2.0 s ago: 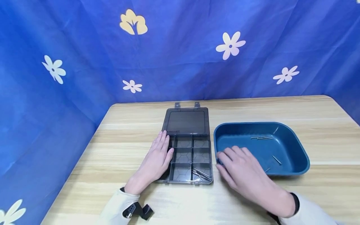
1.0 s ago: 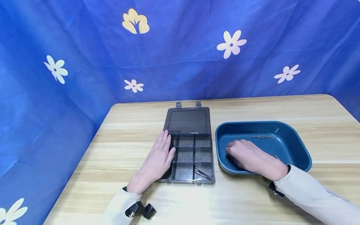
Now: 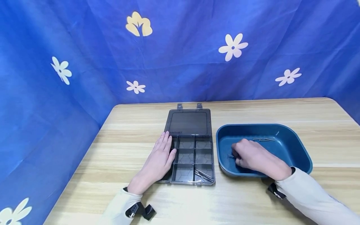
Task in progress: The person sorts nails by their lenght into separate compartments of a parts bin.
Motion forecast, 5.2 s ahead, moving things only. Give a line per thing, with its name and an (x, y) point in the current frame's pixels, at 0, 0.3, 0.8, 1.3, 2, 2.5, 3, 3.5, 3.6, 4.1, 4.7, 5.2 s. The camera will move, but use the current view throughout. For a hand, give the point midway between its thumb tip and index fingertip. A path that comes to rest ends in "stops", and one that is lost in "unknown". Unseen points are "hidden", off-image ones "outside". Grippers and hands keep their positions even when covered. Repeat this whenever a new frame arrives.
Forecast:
long steel nail: (231, 157) (233, 149) (233, 148) (231, 147) (223, 148) (212, 153) (200, 169) (202, 171) (202, 171) (202, 171) hidden hidden
right hand: (229, 159) (229, 153) (231, 152) (228, 152) (222, 154) (212, 158) (201, 173) (200, 176) (199, 174) (222, 154) (263, 149) (266, 153)

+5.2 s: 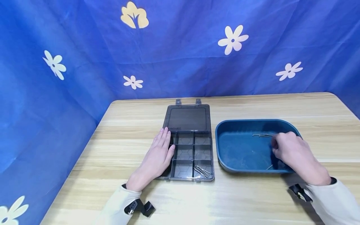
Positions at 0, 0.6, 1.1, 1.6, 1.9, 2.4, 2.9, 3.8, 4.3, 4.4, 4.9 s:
short steel nail: hidden hidden hidden hidden hidden hidden (272, 154) (260, 145) (244, 143) (240, 144) (219, 150)
short steel nail: (270, 167) (270, 167) (270, 167) (266, 164) (258, 151) (265, 140) stops
right hand: (266, 149) (273, 158) (266, 160) (261, 162) (256, 153) (261, 160) (265, 157) (252, 146) (235, 146) (231, 146) (210, 150)

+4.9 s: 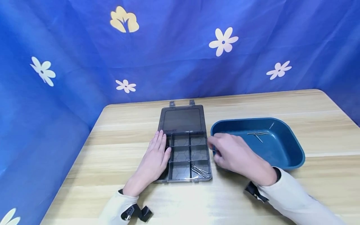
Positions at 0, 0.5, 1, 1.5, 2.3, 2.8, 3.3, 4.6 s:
short steel nail: (214, 151) hidden hidden hidden (178, 179) stops
right hand: (205, 150) (174, 171) (167, 176) (168, 175) (232, 137) (257, 130) (255, 131) (255, 139)

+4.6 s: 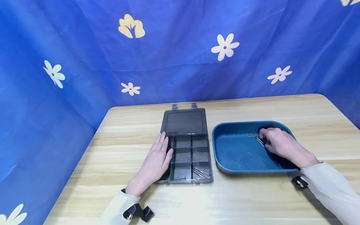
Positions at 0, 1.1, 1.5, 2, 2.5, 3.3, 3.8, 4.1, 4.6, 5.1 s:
short steel nail: hidden (256, 137) (252, 137) (248, 139) (244, 139) (236, 140) (226, 142) (220, 145) (200, 157) (180, 169)
right hand: (256, 142) (247, 139) (242, 138) (236, 140) (233, 141) (226, 142) (215, 145) (209, 147) (178, 166) (170, 169)

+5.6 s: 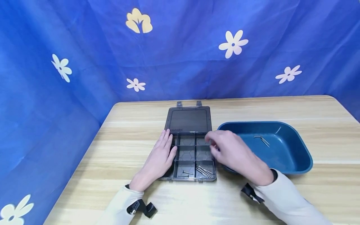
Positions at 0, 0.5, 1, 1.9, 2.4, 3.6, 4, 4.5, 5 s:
short steel nail: (265, 143) hidden hidden hidden (264, 147) (251, 137) (236, 139) (213, 144) (193, 157)
right hand: (199, 144) (230, 135) (252, 139) (257, 147) (256, 150) (243, 138) (227, 141) (204, 144) (184, 158)

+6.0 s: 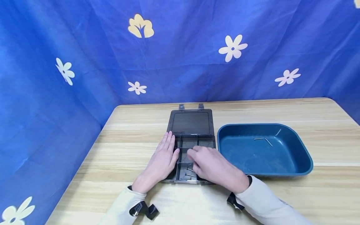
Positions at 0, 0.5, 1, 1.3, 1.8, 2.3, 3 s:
right hand: (184, 163) (210, 145) (226, 140) (236, 140) (249, 142) (256, 143) (258, 144)

